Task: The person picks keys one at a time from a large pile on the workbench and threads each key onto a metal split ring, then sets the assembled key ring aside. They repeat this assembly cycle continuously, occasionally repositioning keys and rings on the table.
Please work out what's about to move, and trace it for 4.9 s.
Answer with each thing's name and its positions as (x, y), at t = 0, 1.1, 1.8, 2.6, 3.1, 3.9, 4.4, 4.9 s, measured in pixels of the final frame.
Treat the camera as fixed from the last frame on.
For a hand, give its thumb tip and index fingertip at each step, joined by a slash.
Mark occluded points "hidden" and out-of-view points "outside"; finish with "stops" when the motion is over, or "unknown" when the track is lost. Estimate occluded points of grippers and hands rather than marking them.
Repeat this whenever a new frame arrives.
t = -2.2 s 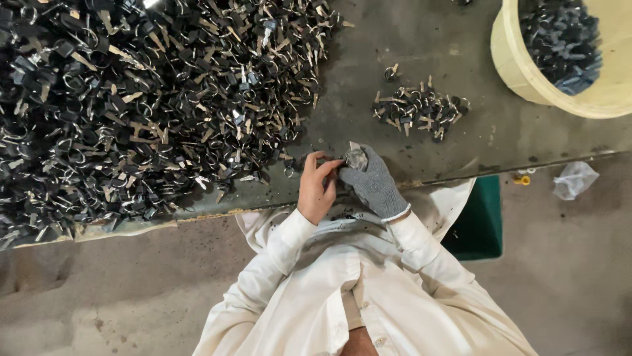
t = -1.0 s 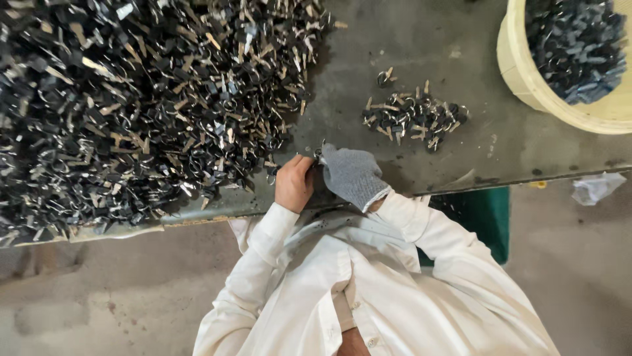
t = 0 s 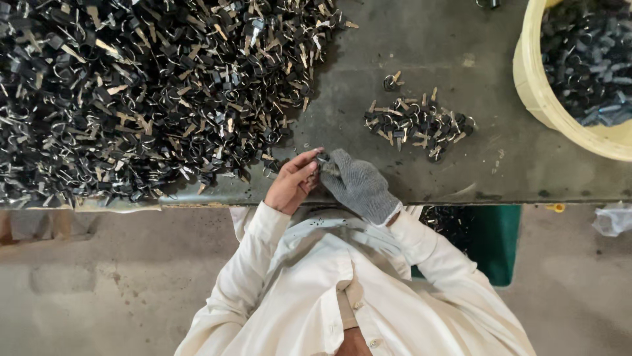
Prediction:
small knife with wrapped handle: (329, 166) (369, 160) (399, 138) (339, 171) (330, 169) (332, 179) (343, 178) (352, 172)
black-headed keys on ring: (322, 158) (354, 159) (393, 119) hidden hidden hidden hidden hidden
black-headed keys on ring: (271, 164) (271, 164) (288, 154) (329, 159) (325, 160) (324, 160) (320, 161) (325, 167)
left hand: (315, 163)/(323, 146) (340, 182)/(349, 163) (299, 160)/(301, 153) (323, 171)/(317, 167) (316, 181)/(320, 171) (321, 175)/(319, 155) (320, 177)/(317, 157) (317, 182)/(323, 170)
right hand: (326, 175)/(335, 158) (358, 165)/(365, 149) (390, 144)/(400, 127) (339, 184)/(345, 170) (331, 179)/(335, 165) (331, 183)/(339, 169) (331, 185)/(344, 171) (337, 186)/(354, 161)

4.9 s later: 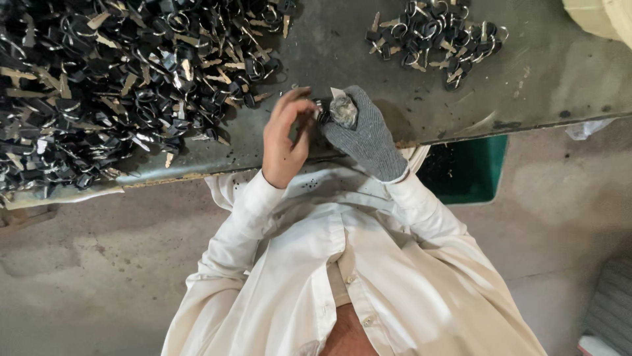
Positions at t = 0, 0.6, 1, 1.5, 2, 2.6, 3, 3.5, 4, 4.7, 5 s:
small knife with wrapped handle: (343, 108) (349, 103) (323, 123) (321, 123) (319, 123) (315, 117) (319, 125) (335, 118) (355, 93) (330, 119) (332, 113)
black-headed keys on ring: (318, 110) (319, 112) (316, 103) (315, 105) (315, 105) (311, 104) (313, 103) (317, 100) (317, 99) (376, 71) (376, 71)
black-headed keys on ring: hidden hidden hidden hidden hidden hidden hidden hidden (283, 90) (301, 125) (311, 109)
left hand: (303, 126)/(309, 110) (312, 122)/(309, 110) (303, 123)/(299, 110) (300, 125)/(298, 115) (298, 125)/(297, 117) (299, 131)/(303, 119) (302, 125)/(304, 109) (305, 122)/(307, 105) (287, 122)/(302, 92) (307, 129)/(299, 120) (310, 120)/(309, 107)
right hand: (326, 127)/(343, 94) (340, 114)/(352, 92) (319, 135)/(333, 118) (317, 133)/(330, 115) (313, 133)/(326, 115) (311, 125)/(322, 106) (314, 133)/(324, 112) (329, 117)/(340, 96) (344, 104)/(356, 86) (321, 136)/(330, 100) (330, 128)/(340, 102)

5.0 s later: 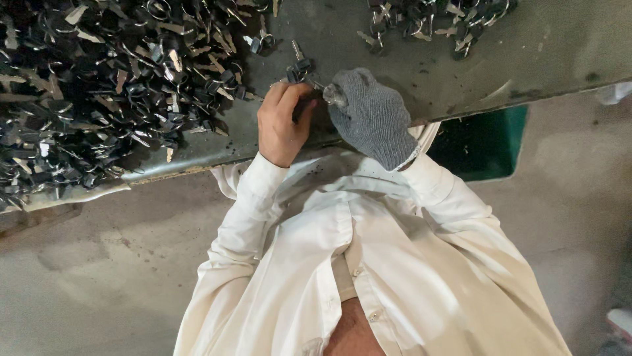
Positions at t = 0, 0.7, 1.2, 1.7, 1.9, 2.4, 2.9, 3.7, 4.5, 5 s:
small knife with wrapped handle: (333, 94) (333, 105) (331, 100) (341, 103) (335, 103) (334, 102) (331, 101) (345, 100) (338, 104) (335, 109)
black-headed keys on ring: (310, 91) (320, 85) (324, 86) (319, 86) (320, 88) (321, 88) (318, 90) (323, 96) (325, 89) (322, 84)
left hand: (310, 103)/(308, 89) (312, 107)/(307, 95) (312, 108)/(312, 96) (311, 107)/(309, 97) (308, 119)/(312, 96) (307, 120)/(310, 98) (308, 114)/(306, 89) (324, 111)/(320, 84) (313, 115)/(312, 100) (315, 108)/(311, 86)
right hand: (332, 110)/(340, 81) (328, 113)/(342, 99) (335, 114)/(349, 97) (337, 117)/(351, 100) (333, 112)/(345, 99) (329, 111)/(344, 97) (331, 112)/(345, 93) (332, 114)/(349, 90) (334, 113)/(347, 98) (331, 120)/(346, 103)

